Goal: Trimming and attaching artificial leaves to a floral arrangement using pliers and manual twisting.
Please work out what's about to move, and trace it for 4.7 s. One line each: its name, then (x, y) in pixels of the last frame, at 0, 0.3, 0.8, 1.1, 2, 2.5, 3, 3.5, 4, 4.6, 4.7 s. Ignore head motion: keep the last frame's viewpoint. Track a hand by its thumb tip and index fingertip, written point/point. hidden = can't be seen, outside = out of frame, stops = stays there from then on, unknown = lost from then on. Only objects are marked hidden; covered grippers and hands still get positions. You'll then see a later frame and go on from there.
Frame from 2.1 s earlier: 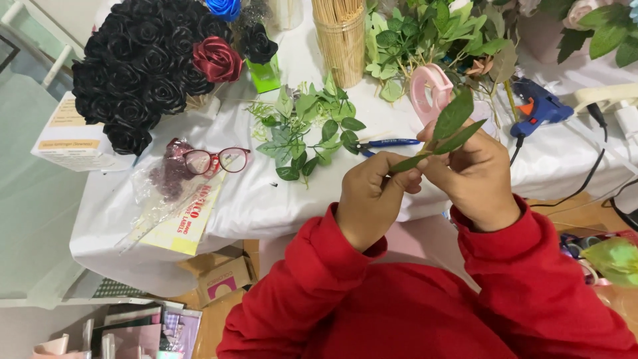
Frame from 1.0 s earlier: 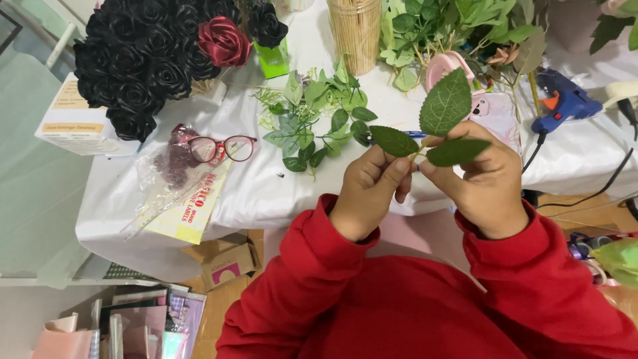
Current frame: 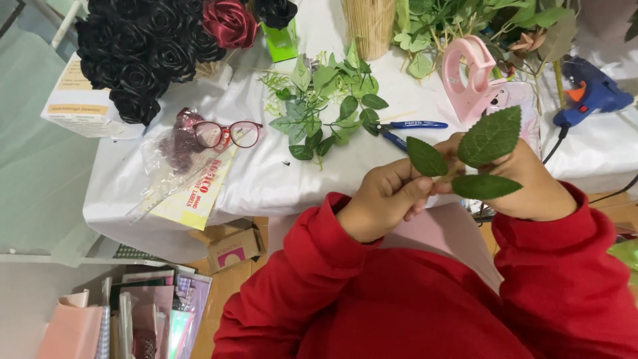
large three-leaf sprig: (469, 160) (477, 167) (486, 168) (469, 146) (456, 137) (467, 147) (490, 168) (485, 160) (456, 140) (462, 136) (461, 136)
left hand: (427, 181)/(427, 194) (433, 190)/(433, 200) (428, 183)/(426, 177) (423, 176)/(419, 167) (417, 175)/(424, 178) (435, 193)/(437, 204) (440, 206)/(444, 215) (429, 183)/(432, 179) (430, 188)/(433, 193) (426, 182)/(431, 175) (427, 180)/(422, 167)
right hand: (438, 191)/(434, 164) (448, 189)/(462, 181) (443, 180)/(436, 177) (432, 164)/(439, 173) (442, 177)/(435, 165) (445, 193)/(437, 181) (451, 199)/(447, 184) (443, 171)/(444, 166) (440, 178)/(432, 182) (437, 170)/(439, 172) (436, 167)/(436, 168)

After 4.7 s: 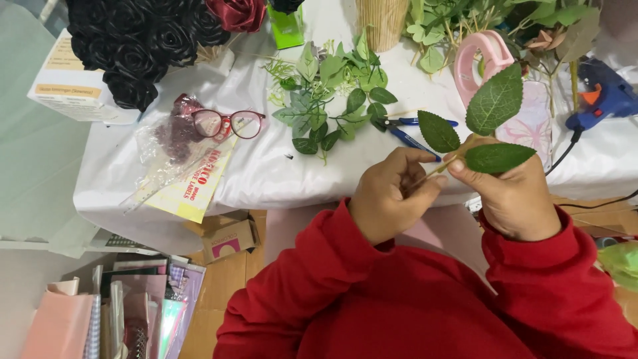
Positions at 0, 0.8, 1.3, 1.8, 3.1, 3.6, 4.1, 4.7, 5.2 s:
large three-leaf sprig: (478, 135) (470, 137) (477, 142) (494, 176) (480, 145) (472, 133) (494, 155) (472, 128) (462, 119)
left hand: (440, 179)/(434, 165) (428, 186)/(428, 197) (428, 189)/(434, 203) (434, 201)/(438, 220) (428, 188)/(425, 179) (425, 190)/(428, 190) (435, 194)/(440, 208) (430, 195)/(439, 193) (423, 191)/(430, 187)
right hand: (449, 165)/(449, 167) (444, 187)/(447, 173) (442, 189)/(444, 184) (444, 197)/(444, 192) (450, 176)/(448, 168) (443, 181)/(442, 173) (447, 187)/(441, 189) (440, 176)/(446, 173) (434, 182)/(434, 163)

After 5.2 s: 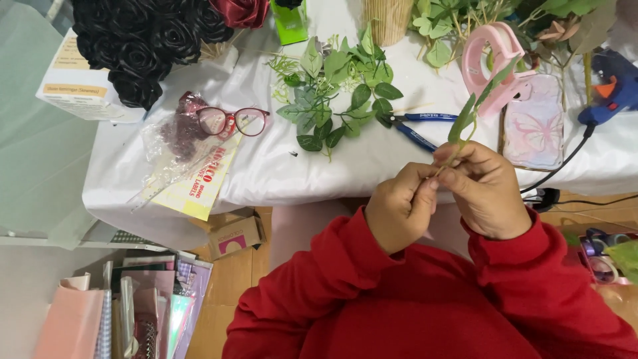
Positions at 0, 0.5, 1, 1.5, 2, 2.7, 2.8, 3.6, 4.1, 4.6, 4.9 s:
large three-leaf sprig: (473, 110) (481, 120) (494, 115) (401, 114) (382, 101) hidden hidden hidden hidden hidden hidden
small three-leaf sprig: (321, 137) (321, 137) (321, 137) (321, 137) (321, 137) (321, 137) (321, 137) (321, 137) (331, 111) (342, 86) (348, 71)
blue-handled cutting pliers: (412, 125) (412, 125) (412, 125) (412, 125) (412, 125) (412, 125) (412, 125) (412, 125) (412, 125) (413, 119) (428, 97)
left hand: (431, 184)/(439, 180) (433, 180)/(435, 172) (432, 184)/(438, 179) (402, 157)/(402, 157) (393, 153)/(395, 151) (319, 124)/(309, 109) (320, 124)/(309, 108) (330, 129)/(324, 112) (350, 127)/(347, 108) (344, 121)/(346, 117) (345, 93)/(343, 95)
right hand: (442, 175)/(443, 155) (446, 164)/(454, 157) (467, 144)/(466, 148) (420, 171)/(425, 153) (391, 171)/(392, 160) outside outside (414, 90)/(415, 89) (426, 111)/(419, 104) (409, 134)/(426, 110) (419, 107)/(435, 84)

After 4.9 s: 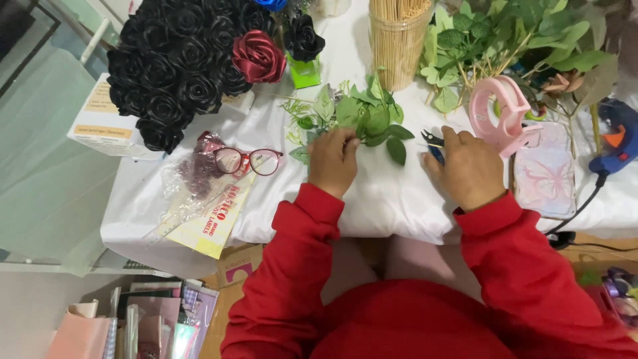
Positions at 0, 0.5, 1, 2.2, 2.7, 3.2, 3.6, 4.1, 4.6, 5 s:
small three-leaf sprig: (359, 122) (357, 69) (340, 66) (335, 71) (337, 67) stops
short wooden stick: hidden (407, 70) (359, 94) (353, 103) (352, 102) (355, 102) stops
left hand: (356, 140)/(354, 141) (357, 93)/(352, 89) (349, 97)/(335, 92) (347, 97)/(340, 89) (347, 95)/(333, 96) (350, 94)/(334, 95) (348, 97)/(336, 91) (351, 98)/(342, 84) stops
right hand: (427, 155)/(443, 133) (410, 62)/(394, 56) (367, 102)/(373, 94) (356, 112)/(357, 106) (355, 111)/(356, 106) (356, 110)/(360, 108) (355, 108)/(360, 107) (353, 108)/(359, 107) (356, 109)/(361, 107) (359, 105)/(360, 106)

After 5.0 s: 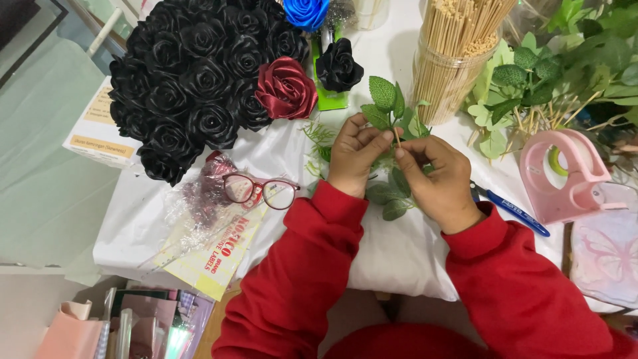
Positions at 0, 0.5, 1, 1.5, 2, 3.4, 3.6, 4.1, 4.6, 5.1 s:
small three-leaf sprig: (385, 104) (383, 102) (380, 99) (398, 112) (401, 120) (374, 107) (378, 107) (373, 106) (376, 105) (382, 105)
left hand: (393, 135)/(375, 116) (387, 131)/(376, 114) (385, 132)/(374, 113) (397, 142)/(390, 126) (403, 143)/(402, 132) (387, 130)/(381, 125) (388, 132)/(381, 125) (389, 131)/(381, 124) (390, 130)/(382, 129) (391, 132)/(388, 133)
right hand: (400, 147)/(400, 148) (401, 146)/(399, 148) (403, 145)/(402, 144) (426, 142)/(421, 132) (418, 138)/(415, 140) (396, 149)/(397, 136) (395, 150)/(397, 141) stops

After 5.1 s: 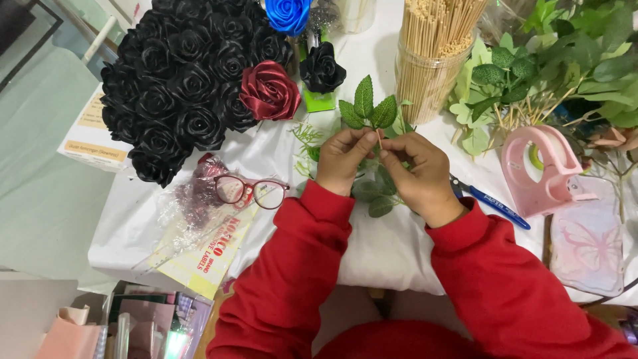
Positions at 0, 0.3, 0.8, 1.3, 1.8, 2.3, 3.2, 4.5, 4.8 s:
small three-leaf sprig: (367, 106) (368, 108) (366, 108) (424, 138) (591, 99) (590, 99) (590, 96) (632, 180) (585, 251)
short wooden stick: (380, 141) (380, 142) (375, 142) hidden hidden hidden hidden hidden (528, 322)
left hand: (377, 132)/(375, 133) (379, 132)/(375, 137) (373, 134)/(376, 135) (419, 158)/(421, 164) (580, 141)/(584, 138) (574, 150)/(569, 147) (578, 150)/(572, 147) (598, 224)/(584, 228) (554, 296)/(556, 288)
right hand: (384, 150)/(381, 145) (384, 152)/(379, 148) (381, 152)/(381, 148) (594, 158)/(594, 155) (580, 179)/(564, 187) (583, 182)/(578, 192) (591, 211)/(586, 231) outside outside/(595, 357)

